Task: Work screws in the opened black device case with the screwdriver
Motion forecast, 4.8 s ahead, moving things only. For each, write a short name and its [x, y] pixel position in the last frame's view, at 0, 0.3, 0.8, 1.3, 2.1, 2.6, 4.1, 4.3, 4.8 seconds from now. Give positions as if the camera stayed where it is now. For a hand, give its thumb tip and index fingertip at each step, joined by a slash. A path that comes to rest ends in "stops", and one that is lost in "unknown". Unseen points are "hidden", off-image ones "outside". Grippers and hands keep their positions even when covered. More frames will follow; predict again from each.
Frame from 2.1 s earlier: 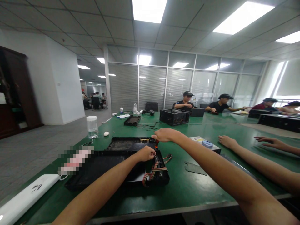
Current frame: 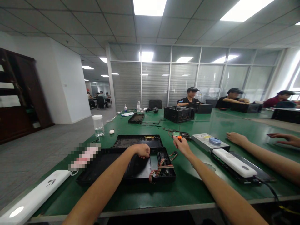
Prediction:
orange and black screwdriver: [180, 137] [170, 179] [176, 189] [174, 169] [172, 146] [172, 147] [177, 146] [175, 147] [173, 147]
black case half with ribbon cables: [129, 166] [127, 166] [132, 170] [133, 159] [133, 144] stops
black case half with small circuit board: [138, 142] [138, 142] [140, 142] [140, 155] [133, 167] [132, 169] stops
left hand: [148, 158]/[148, 159] [147, 150]/[147, 150] [141, 148]/[141, 147] [141, 170]/[142, 170] [148, 153]/[144, 149] [160, 160]/[161, 159] [161, 158]/[164, 155] stops
right hand: [174, 138]/[177, 146] [173, 179]/[170, 174] [182, 192]/[179, 190] unknown

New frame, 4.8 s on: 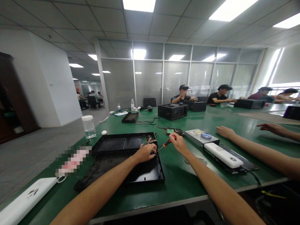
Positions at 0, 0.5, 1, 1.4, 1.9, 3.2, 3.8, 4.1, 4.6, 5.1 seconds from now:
orange and black screwdriver: [165, 144] [165, 145] [156, 142] [157, 144] [170, 134] [171, 129] [164, 199] [161, 174] [166, 141] [173, 138]
black case half with ribbon cables: [125, 144] [125, 144] [125, 144] [125, 144] [125, 144] [125, 144] [124, 144] [126, 140] [118, 157] [118, 163]
black case half with small circuit board: [124, 170] [124, 170] [124, 170] [124, 170] [124, 170] [124, 170] [125, 175] [125, 165] [133, 135] [131, 141]
left hand: [154, 155]/[156, 153] [154, 156]/[156, 152] [153, 156]/[155, 151] [153, 156]/[156, 150] [154, 155]/[158, 150] [157, 159]/[159, 155] [129, 153]/[128, 151] [131, 148]/[132, 145] [127, 175]/[127, 172] [124, 180]/[124, 175]
right hand: [171, 137]/[170, 139] [170, 137]/[170, 139] [154, 139]/[155, 137] [155, 136]/[163, 138] [178, 132]/[177, 135] [172, 133]/[172, 134] [169, 196]/[167, 193] [164, 175]/[164, 173] [161, 148]/[160, 145] [170, 141]/[171, 145]

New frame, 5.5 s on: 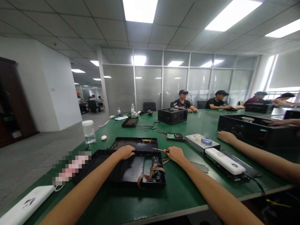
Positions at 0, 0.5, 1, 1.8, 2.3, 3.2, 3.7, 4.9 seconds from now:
orange and black screwdriver: [165, 151] [167, 145] [164, 147] [167, 145] [166, 138] [162, 150] [157, 148] [175, 133]
black case half with ribbon cables: [120, 168] [122, 175] stops
left hand: [135, 154]/[135, 152] [143, 157]/[142, 158] [152, 155]/[150, 154] [157, 156]/[158, 157] [156, 158]/[157, 158] [155, 158]/[157, 158] [154, 159]/[155, 159] [137, 167]/[136, 165]
right hand: [168, 152]/[170, 153] [169, 148]/[170, 149] [163, 148]/[166, 151] [165, 147]/[167, 151] [173, 139]/[172, 139] [163, 142]/[168, 143] [154, 140]/[161, 138] [172, 139]/[172, 140]

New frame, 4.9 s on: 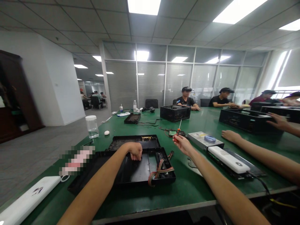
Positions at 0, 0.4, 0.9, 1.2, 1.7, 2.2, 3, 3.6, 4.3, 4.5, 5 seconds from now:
orange and black screwdriver: [179, 130] [167, 184] [174, 193] [160, 156] [167, 149] [171, 141] [174, 138] [174, 137] [174, 137] [173, 138] [171, 134]
black case half with ribbon cables: [125, 169] [125, 169] [128, 175] [127, 155] [129, 144] stops
black case half with small circuit board: [135, 142] [134, 143] [134, 141] [135, 138] [132, 168] [128, 169] stops
left hand: [140, 162]/[139, 161] [141, 148]/[139, 146] [137, 149]/[137, 146] [135, 152]/[134, 147] [132, 189]/[135, 184] [152, 159]/[153, 158] [159, 157]/[159, 158] stops
right hand: [175, 136]/[176, 137] [173, 187]/[171, 180] [181, 193]/[179, 189] [163, 159]/[163, 156] [170, 150]/[166, 144] [170, 145]/[169, 140] [172, 141]/[170, 140] [172, 140]/[171, 138] [172, 140]/[170, 139] [171, 141]/[170, 140] [173, 143]/[174, 138]

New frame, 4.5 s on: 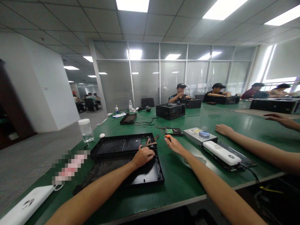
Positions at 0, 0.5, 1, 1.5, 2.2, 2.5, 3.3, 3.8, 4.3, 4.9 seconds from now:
orange and black screwdriver: [168, 136] [165, 133] [165, 145] [163, 146] [164, 145] [162, 146] [163, 145] [167, 139] [169, 135] [163, 175]
left hand: [153, 156]/[155, 158] [154, 157]/[156, 159] [154, 157]/[155, 148] [154, 157]/[155, 145] [154, 157]/[155, 147] [154, 157]/[156, 148] [154, 157]/[155, 152] [154, 157]/[156, 153] [156, 162]/[157, 160] [134, 151]/[133, 148]
right hand: [166, 139]/[165, 139] [168, 142]/[168, 136] [171, 135]/[170, 138] [168, 138]/[168, 139] [168, 138]/[168, 139] [168, 140]/[167, 141] [168, 137]/[165, 139] [175, 130]/[172, 135] [179, 129]/[175, 132] [161, 174]/[158, 171]

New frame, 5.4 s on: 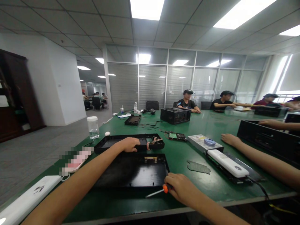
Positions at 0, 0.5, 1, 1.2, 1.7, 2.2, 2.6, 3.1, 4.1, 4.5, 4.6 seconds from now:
orange and black screwdriver: [164, 189] [178, 150] [173, 143] [166, 147] [167, 148] [166, 146] [163, 148] [162, 150] [163, 143] [168, 146] [167, 147]
black case half with ribbon cables: [130, 144] [134, 157] [130, 166] [130, 166] [126, 168] [122, 169] stops
black case half with small circuit board: [128, 172] [143, 138] [143, 142] stops
left hand: [137, 152]/[139, 148] [140, 175]/[143, 171] [142, 168]/[140, 163] [141, 152]/[143, 145] [135, 154]/[140, 150] [143, 154]/[142, 155] [144, 151]/[144, 152] [153, 152]/[152, 153] [155, 155]/[156, 157] stops
right hand: [170, 188]/[168, 187] [165, 148]/[163, 144] [170, 145]/[172, 149] [166, 149]/[169, 152] [166, 150]/[172, 154] [164, 149]/[168, 156] [162, 154]/[167, 159] [161, 155]/[165, 160] [167, 148]/[167, 144] [173, 137]/[174, 141] [172, 138]/[173, 143]

